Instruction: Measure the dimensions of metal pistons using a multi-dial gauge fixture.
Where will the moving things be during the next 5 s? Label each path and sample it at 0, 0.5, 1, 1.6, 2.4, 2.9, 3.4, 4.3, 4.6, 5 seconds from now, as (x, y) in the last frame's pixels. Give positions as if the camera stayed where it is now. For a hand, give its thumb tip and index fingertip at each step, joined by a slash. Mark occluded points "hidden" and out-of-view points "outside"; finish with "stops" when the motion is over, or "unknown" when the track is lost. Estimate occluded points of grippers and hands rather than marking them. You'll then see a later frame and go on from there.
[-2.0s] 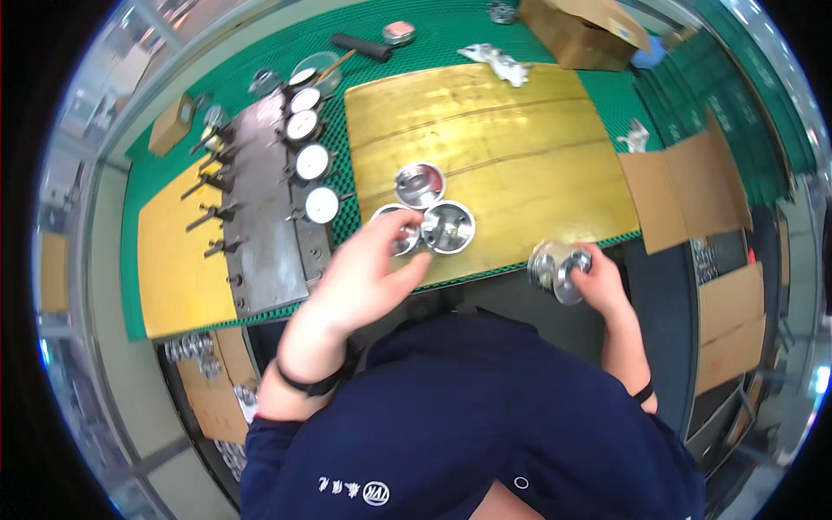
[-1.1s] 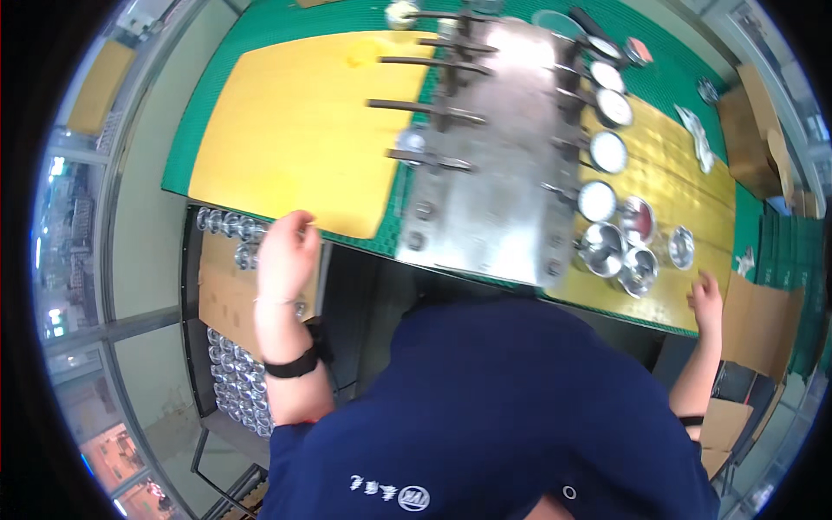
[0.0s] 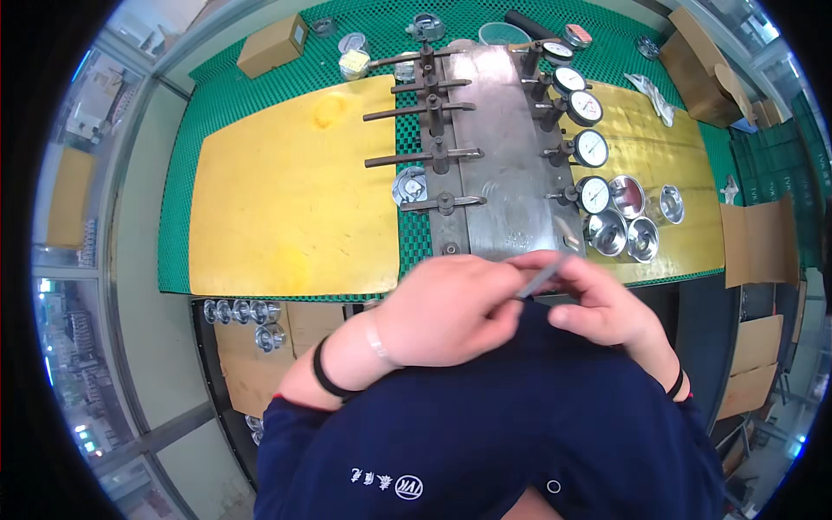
large metal piston with red mark inside: (625, 198) (625, 198) (625, 198) (625, 198) (619, 195) (637, 159) (664, 191) (502, 262) (518, 248) (524, 216)
large metal piston: (607, 233) (607, 233) (607, 233) (607, 233) (607, 233) (607, 233) (607, 233) (603, 233) (596, 234) (599, 208)
L-shaped hex key: (541, 277) (680, 279) (676, 364) (703, 374) (629, 199) (660, 203) (699, 209) hidden hidden hidden
short round metal piece: (412, 188) (412, 188) (384, 126) (394, 38) stops
left hand: (492, 306)/(500, 294) (383, 227)/(370, 192) (383, 151)/(378, 112) (368, 69)/(374, 48) (267, 295)/(257, 272) (307, 355)/(292, 334) (397, 286)/(393, 242) (488, 303)/(483, 213) (509, 284)/(507, 199) (517, 250)/(512, 167)
right hand: (555, 300)/(529, 263) (697, 258)/(674, 247) (702, 348)/(687, 335) (696, 352)/(683, 341) (626, 211)/(624, 202) (636, 182)/(636, 173) (691, 189)/(678, 188) (613, 268)/(618, 244) (609, 264)/(614, 235) (611, 237)/(620, 212)

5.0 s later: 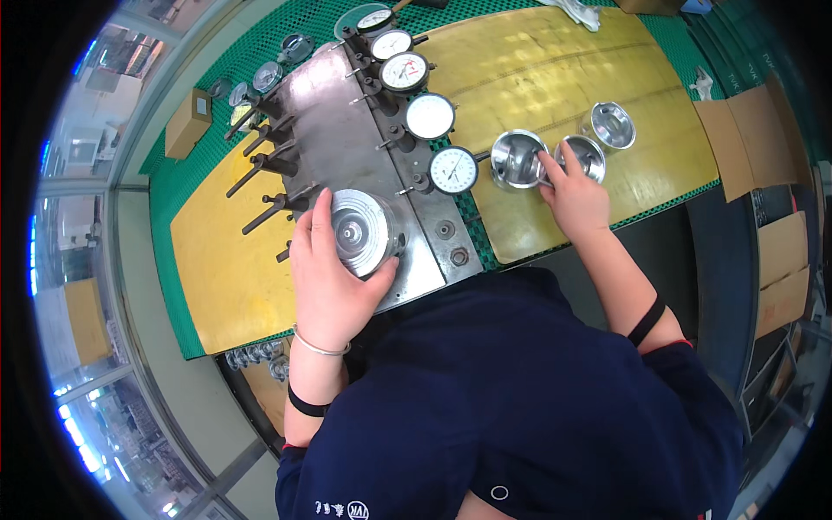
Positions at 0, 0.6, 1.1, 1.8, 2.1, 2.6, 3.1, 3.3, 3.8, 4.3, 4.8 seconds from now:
large metal piston: (519, 160) (518, 132) stops
L-shaped hex key: hidden (415, 265) (254, 257) (290, 245) (292, 243) (315, 309) (269, 292) (279, 241) (286, 240) (282, 222) (291, 240)
left hand: (382, 264)/(328, 193) (411, 321)/(406, 273) (246, 267)/(257, 260) (282, 249)/(290, 242) (286, 248)/(290, 244) (290, 244)/(306, 264) (249, 257)/(263, 253) (288, 249)/(283, 237) (297, 257)/(293, 244) (309, 243)/(296, 238) (301, 256)/(294, 246)
right hand: (545, 189)/(544, 156) (441, 287)/(434, 273) (547, 198)/(542, 183) (552, 225)/(568, 189) (550, 220)/(566, 185) (550, 213)/(566, 183) (550, 213)/(565, 184) unknown

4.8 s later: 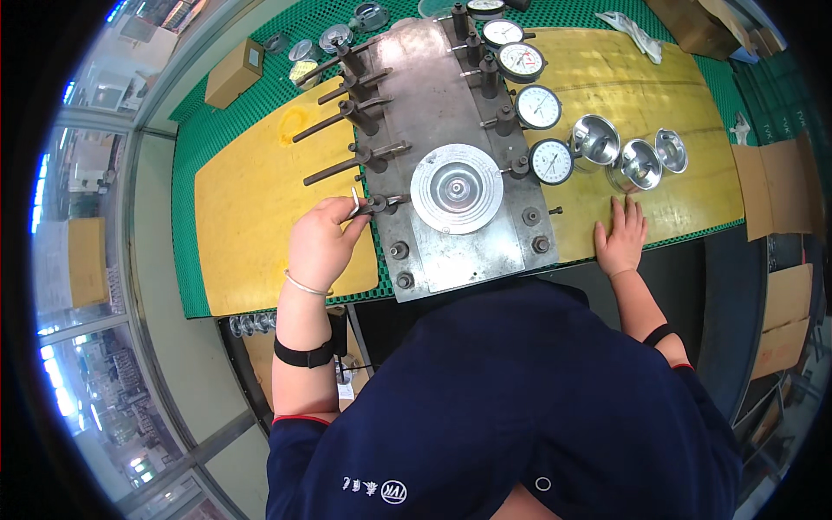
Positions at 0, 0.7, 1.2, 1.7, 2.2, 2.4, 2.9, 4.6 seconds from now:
L-shaped hex key: (355, 201) (351, 196) (356, 191) (325, 153) (348, 145) (348, 145) (339, 210) (327, 138)
left hand: (364, 220)/(357, 208) (369, 219)/(360, 206) (377, 208)/(365, 205) (326, 160)/(327, 160) (340, 143)/(343, 143) (341, 140)/(341, 139) (345, 142)/(365, 159) (348, 152)/(339, 152)

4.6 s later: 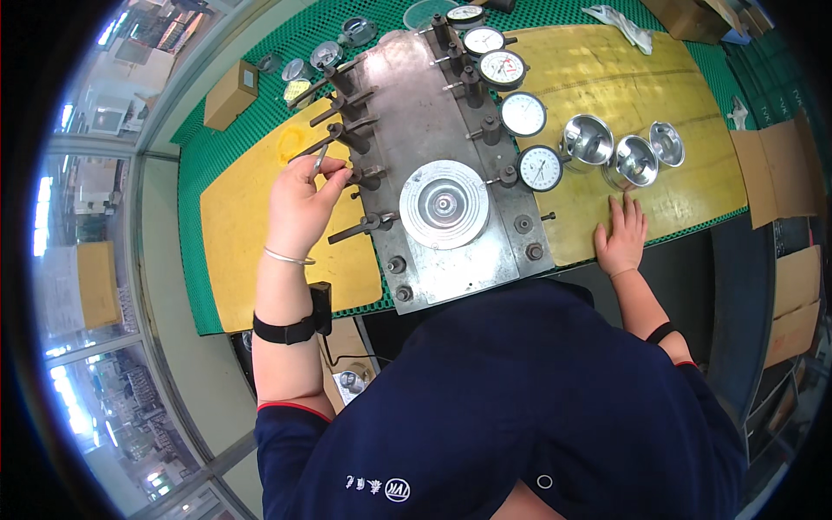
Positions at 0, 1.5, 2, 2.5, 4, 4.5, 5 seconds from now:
L-shaped hex key: (320, 160) (337, 165) (307, 150) (306, 154) (288, 106) (325, 92) (323, 94)
left hand: (341, 173)/(333, 172) (312, 110)/(338, 125) (319, 154)/(314, 147) (320, 154)/(317, 148) (299, 114)/(300, 108) (318, 90)/(323, 95) (325, 95)/(323, 110)

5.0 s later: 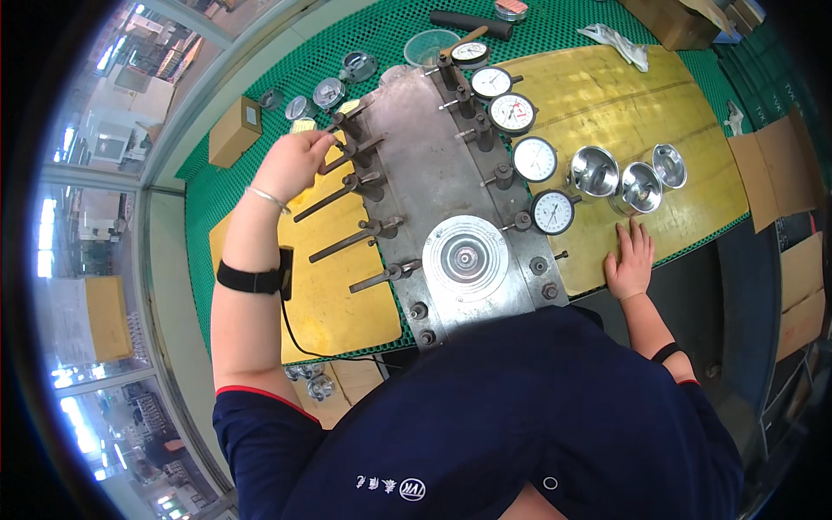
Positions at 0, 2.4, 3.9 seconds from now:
L-shaped hex key: (331, 140) (318, 134) (321, 111)
left hand: (333, 142)/(332, 156) (344, 144)/(325, 150) (312, 104)/(316, 114)

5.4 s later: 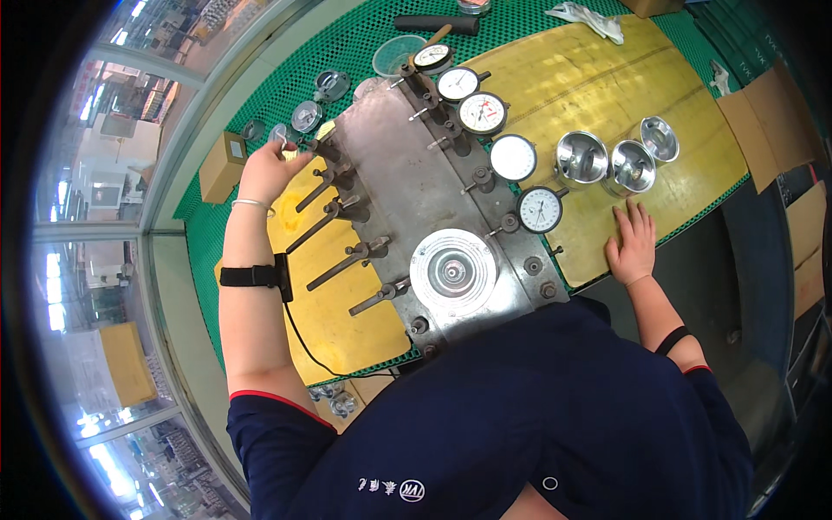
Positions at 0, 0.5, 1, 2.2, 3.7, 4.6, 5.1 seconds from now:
large metal piston with red mark inside: (452, 272) (452, 272) (452, 272) (474, 246) (554, 237) stops
L-shaped hex key: (282, 140) (284, 127) (586, 329) (566, 242) (583, 250) (582, 257) hidden
left hand: (305, 160)/(292, 159) (300, 138)/(292, 140) (579, 342)/(581, 267) (474, 279)/(383, 214) (471, 218)/(453, 221) (483, 217)/(464, 224) (477, 224)/(462, 234)

